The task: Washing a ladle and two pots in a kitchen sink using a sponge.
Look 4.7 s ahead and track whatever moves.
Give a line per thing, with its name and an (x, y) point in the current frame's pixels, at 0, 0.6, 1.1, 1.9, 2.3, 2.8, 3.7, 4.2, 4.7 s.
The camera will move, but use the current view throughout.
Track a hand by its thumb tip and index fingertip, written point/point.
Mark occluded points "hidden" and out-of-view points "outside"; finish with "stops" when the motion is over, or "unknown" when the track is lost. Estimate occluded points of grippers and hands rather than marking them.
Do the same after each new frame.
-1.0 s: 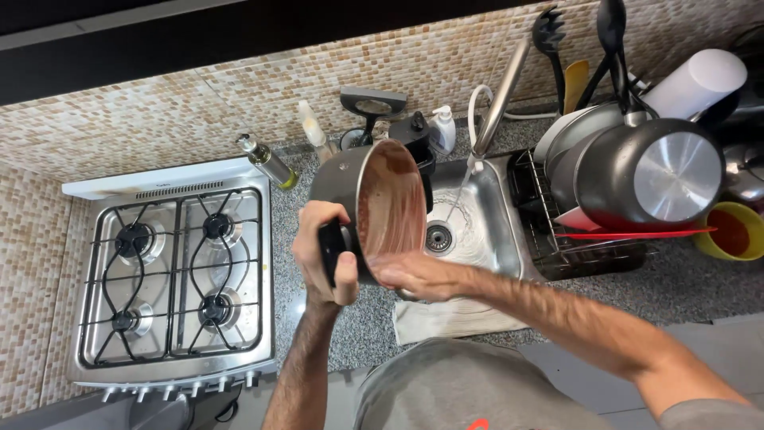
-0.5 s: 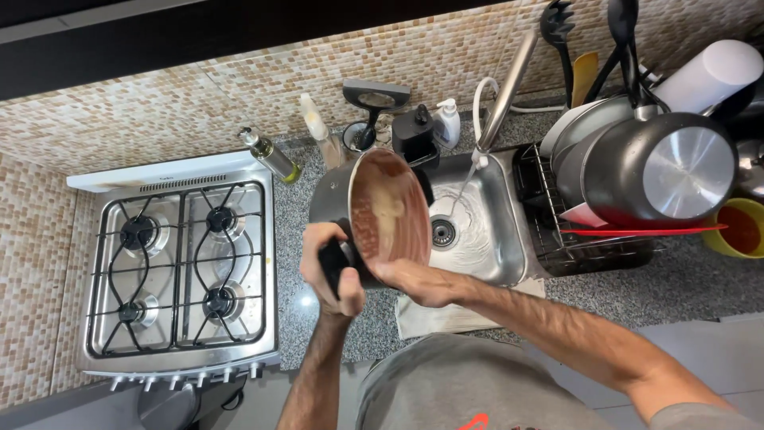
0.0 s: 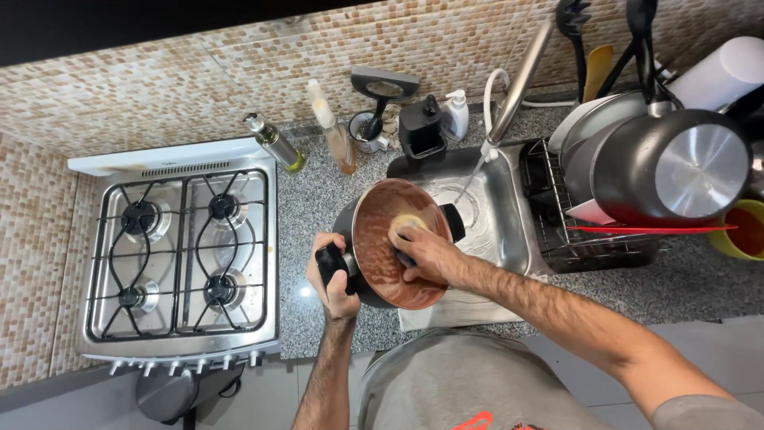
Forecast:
black pot with copper-colored interior: (394, 244) (384, 254) (299, 264) (449, 218) (452, 221) (451, 210) (445, 215) (460, 217) (450, 215)
blue sponge: (405, 256) (399, 253) (372, 262) stops
left hand: (348, 273)/(348, 248) (350, 283)/(349, 259) (279, 319)/(266, 292) (423, 226)/(412, 218) (408, 233)/(405, 239) (420, 239)/(409, 241) (443, 222)/(444, 218) (439, 273)/(431, 276) (434, 270)/(428, 276)
right hand: (398, 277)/(387, 238) (407, 266)/(403, 249) (427, 228)/(424, 219) (457, 170)/(440, 171) (461, 166)/(445, 168) (456, 157)/(443, 167) (426, 203)/(430, 210) (447, 233)/(449, 209) (457, 222)/(446, 210)

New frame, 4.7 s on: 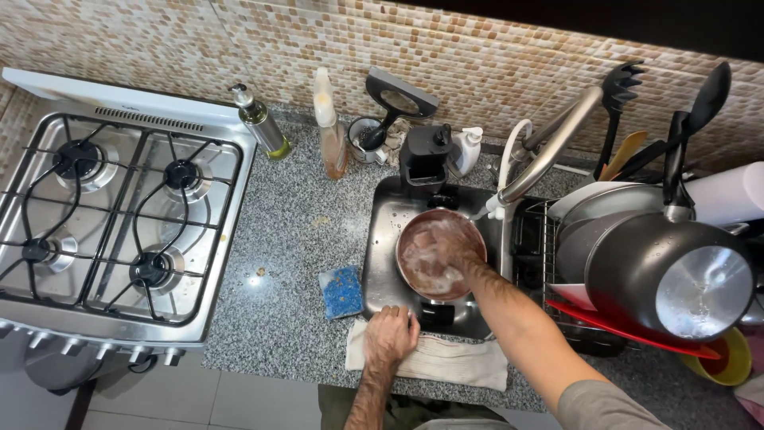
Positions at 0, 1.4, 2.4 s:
black pot with copper-colored interior: (441, 254) (421, 258) (452, 276)
right hand: (445, 262)/(435, 245) (445, 286)/(452, 290) (482, 300)/(486, 307)

